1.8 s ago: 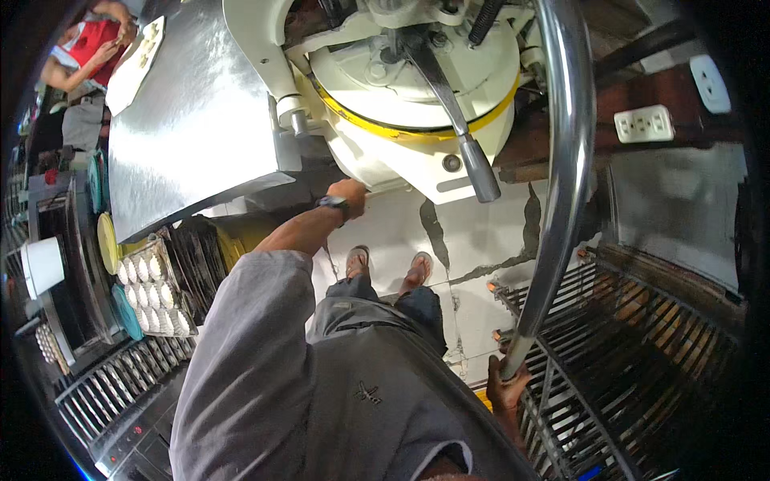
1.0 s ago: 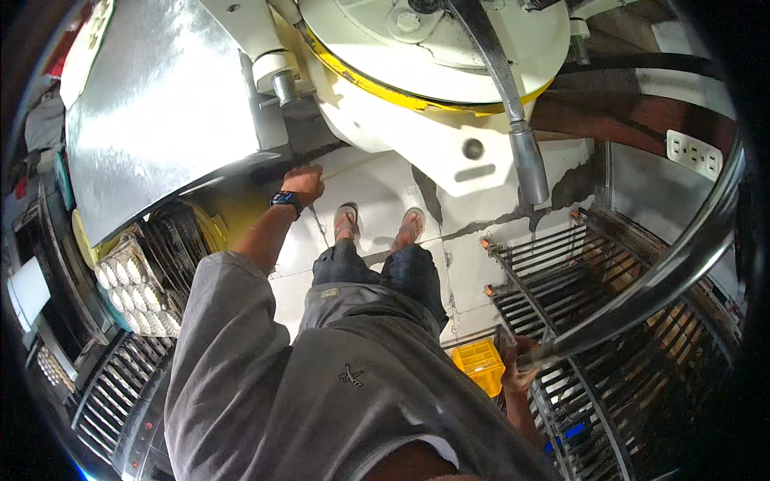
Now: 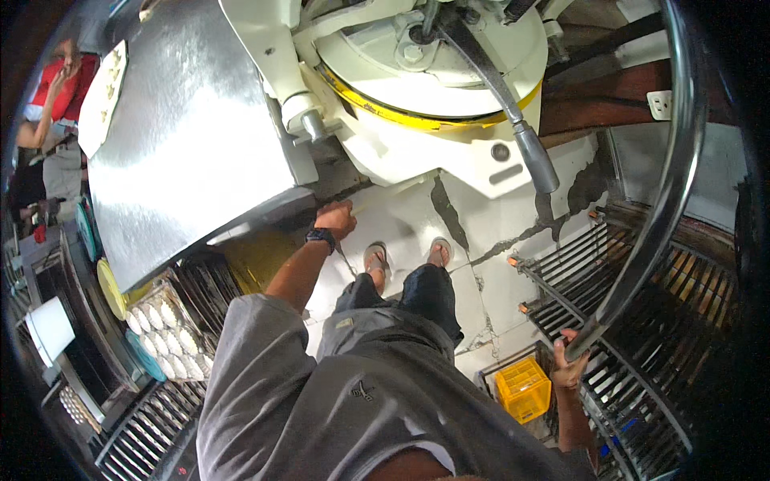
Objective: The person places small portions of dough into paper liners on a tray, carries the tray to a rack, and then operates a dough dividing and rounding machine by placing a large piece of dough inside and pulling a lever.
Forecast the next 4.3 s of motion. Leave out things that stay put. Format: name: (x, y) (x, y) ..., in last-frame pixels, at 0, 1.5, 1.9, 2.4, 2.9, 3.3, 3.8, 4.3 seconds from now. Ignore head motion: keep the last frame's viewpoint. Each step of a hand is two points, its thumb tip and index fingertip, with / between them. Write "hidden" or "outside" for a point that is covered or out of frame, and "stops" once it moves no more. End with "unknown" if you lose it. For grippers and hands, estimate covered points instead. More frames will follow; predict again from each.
long chrome press lever: (676, 180) (641, 178) (638, 163) (645, 162) (671, 150) (680, 140) (638, 126) (562, 109)
white lever with red knob: (354, 209) (354, 208) (356, 208) (358, 207) (356, 209) (358, 207) (349, 207) (392, 192)
left hand: (352, 219)/(347, 212) (354, 218)/(349, 208) (353, 217)/(347, 208) (354, 219)/(348, 210) (354, 218)/(350, 210) (360, 217)/(350, 207) (362, 213)/(345, 207) (410, 185)/(390, 175)
right hand: (557, 342)/(563, 334) (555, 341)/(567, 336) (552, 342)/(564, 335) (555, 342)/(564, 335) (559, 338)/(565, 332) (564, 339)/(572, 332) (547, 344)/(553, 335) (546, 325)/(552, 318)

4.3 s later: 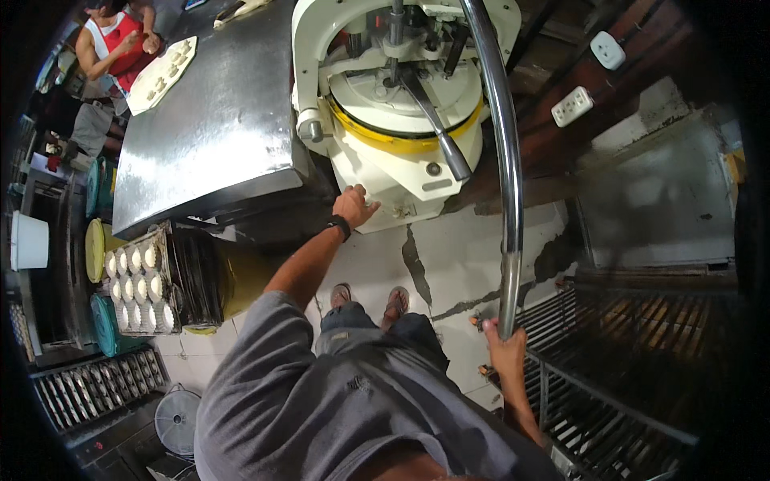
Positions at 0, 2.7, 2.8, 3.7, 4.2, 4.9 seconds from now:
long chrome press lever: (508, 156) (423, 12) stops
white plastic dough plate: (410, 164) (414, 162) (413, 162) (437, 269) (310, 250) (204, 132)
left hand: (375, 205)/(362, 196) (283, 209)/(280, 206) (288, 214)/(287, 213) (342, 250)/(364, 248) (216, 304)/(242, 278) (190, 204)/(196, 206)
right hand: (485, 328)/(492, 325) (464, 187)/(452, 188) (464, 187)/(452, 188) (533, 326)/(519, 330) (453, 251)/(441, 263) (232, 198)/(231, 201)

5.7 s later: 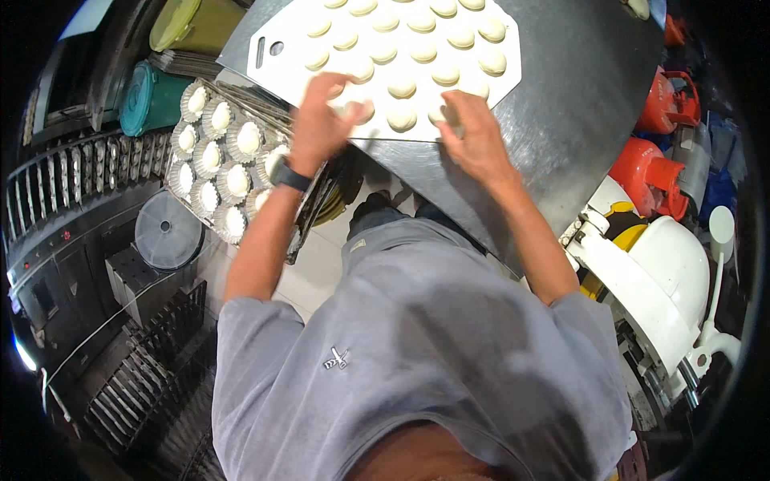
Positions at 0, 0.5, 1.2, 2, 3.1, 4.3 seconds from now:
small dough ball: (402, 118) (430, 169) hidden hidden hidden hidden
small dough ball: (442, 115) (514, 188) (533, 207) hidden hidden (537, 197)
left hand: (361, 99)/(349, 76) (438, 171)/(433, 155) (478, 176)/(480, 170) (493, 184)/(495, 178) (495, 188)/(496, 183) (483, 167)/(493, 155)
right hand: (449, 119)/(452, 95) (501, 189)/(513, 175) (529, 203)/(533, 200) (515, 195)/(517, 191) (523, 196)/(526, 191) (525, 194)/(530, 193)

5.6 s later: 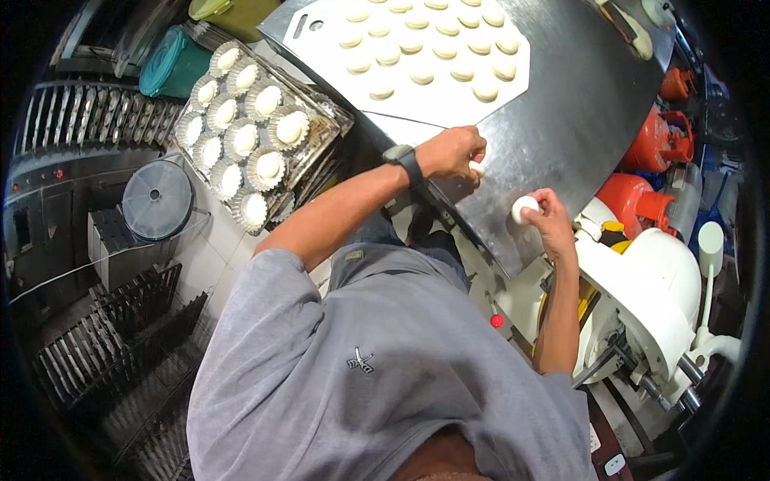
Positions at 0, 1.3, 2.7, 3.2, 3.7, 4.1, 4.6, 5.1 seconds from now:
baking tray with fluted cups: (250, 132) (250, 132) (250, 132) (261, 128) (271, 111) (235, 117) (196, 159) (189, 180)
small dough ball: (478, 167) (264, 204) (274, 198) stops
small dough ball: (525, 209) (281, 118) (233, 137) stops
left hand: (477, 179)/(474, 157) (259, 207)/(249, 203) (230, 201)/(230, 193) (228, 189)/(240, 187) (224, 187)/(240, 186) (204, 208)/(215, 207) (219, 241)/(228, 234) (237, 242)/(243, 232)
right hand: (522, 209)/(527, 201) (292, 110)/(293, 93) (255, 77)/(266, 63) (304, 86)/(334, 84) (336, 65)/(348, 68) (317, 57)/(318, 84) (245, 72)/(261, 74) (207, 86)/(215, 90)

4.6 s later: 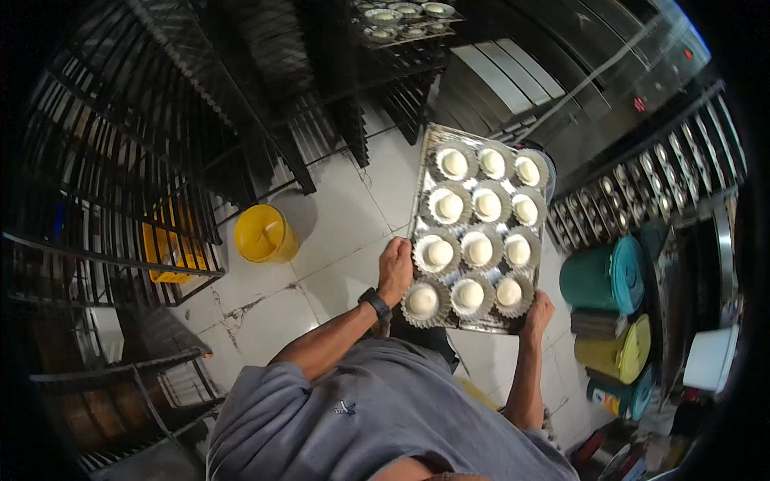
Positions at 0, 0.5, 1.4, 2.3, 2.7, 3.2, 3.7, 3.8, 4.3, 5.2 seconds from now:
baking tray with fluted cups: (479, 231) (463, 216) (478, 214) (484, 264) (454, 268) hidden hidden hidden hidden hidden
left hand: (404, 241)/(406, 249) (397, 258)/(403, 264) (421, 302)/(432, 289) (405, 290)/(425, 277) (408, 279)/(426, 271) (403, 306)/(412, 294) outside outside outside unknown
right hand: (538, 291)/(531, 304) (538, 250)/(531, 254) (550, 216)/(543, 217) (554, 299)/(535, 306) (547, 363)/(530, 365) (492, 459)/(487, 451) outside outside outside unknown

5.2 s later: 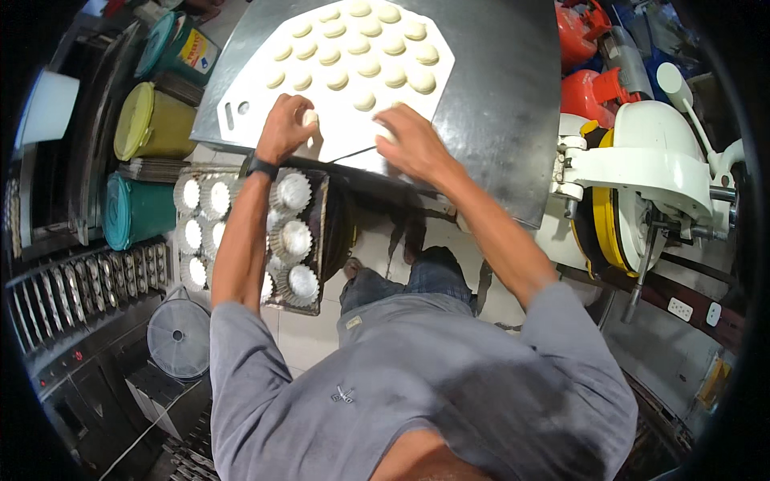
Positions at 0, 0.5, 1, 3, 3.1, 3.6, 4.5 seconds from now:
small dough ball: (387, 121) (506, 147) (515, 160) (524, 133) (528, 185) (525, 171) (521, 147)
left hand: (322, 126)/(316, 109) (481, 173)/(479, 161) (478, 166)/(478, 158) (483, 149)/(486, 140) (462, 163)/(469, 155) (472, 160)/(482, 149) (485, 145)/(495, 129)
right hand: (386, 142)/(385, 124) (497, 152)/(502, 148) (507, 162)/(511, 158) (517, 139)/(519, 135) (524, 176)/(525, 173) (524, 168)/(527, 163) (510, 144)/(514, 140)

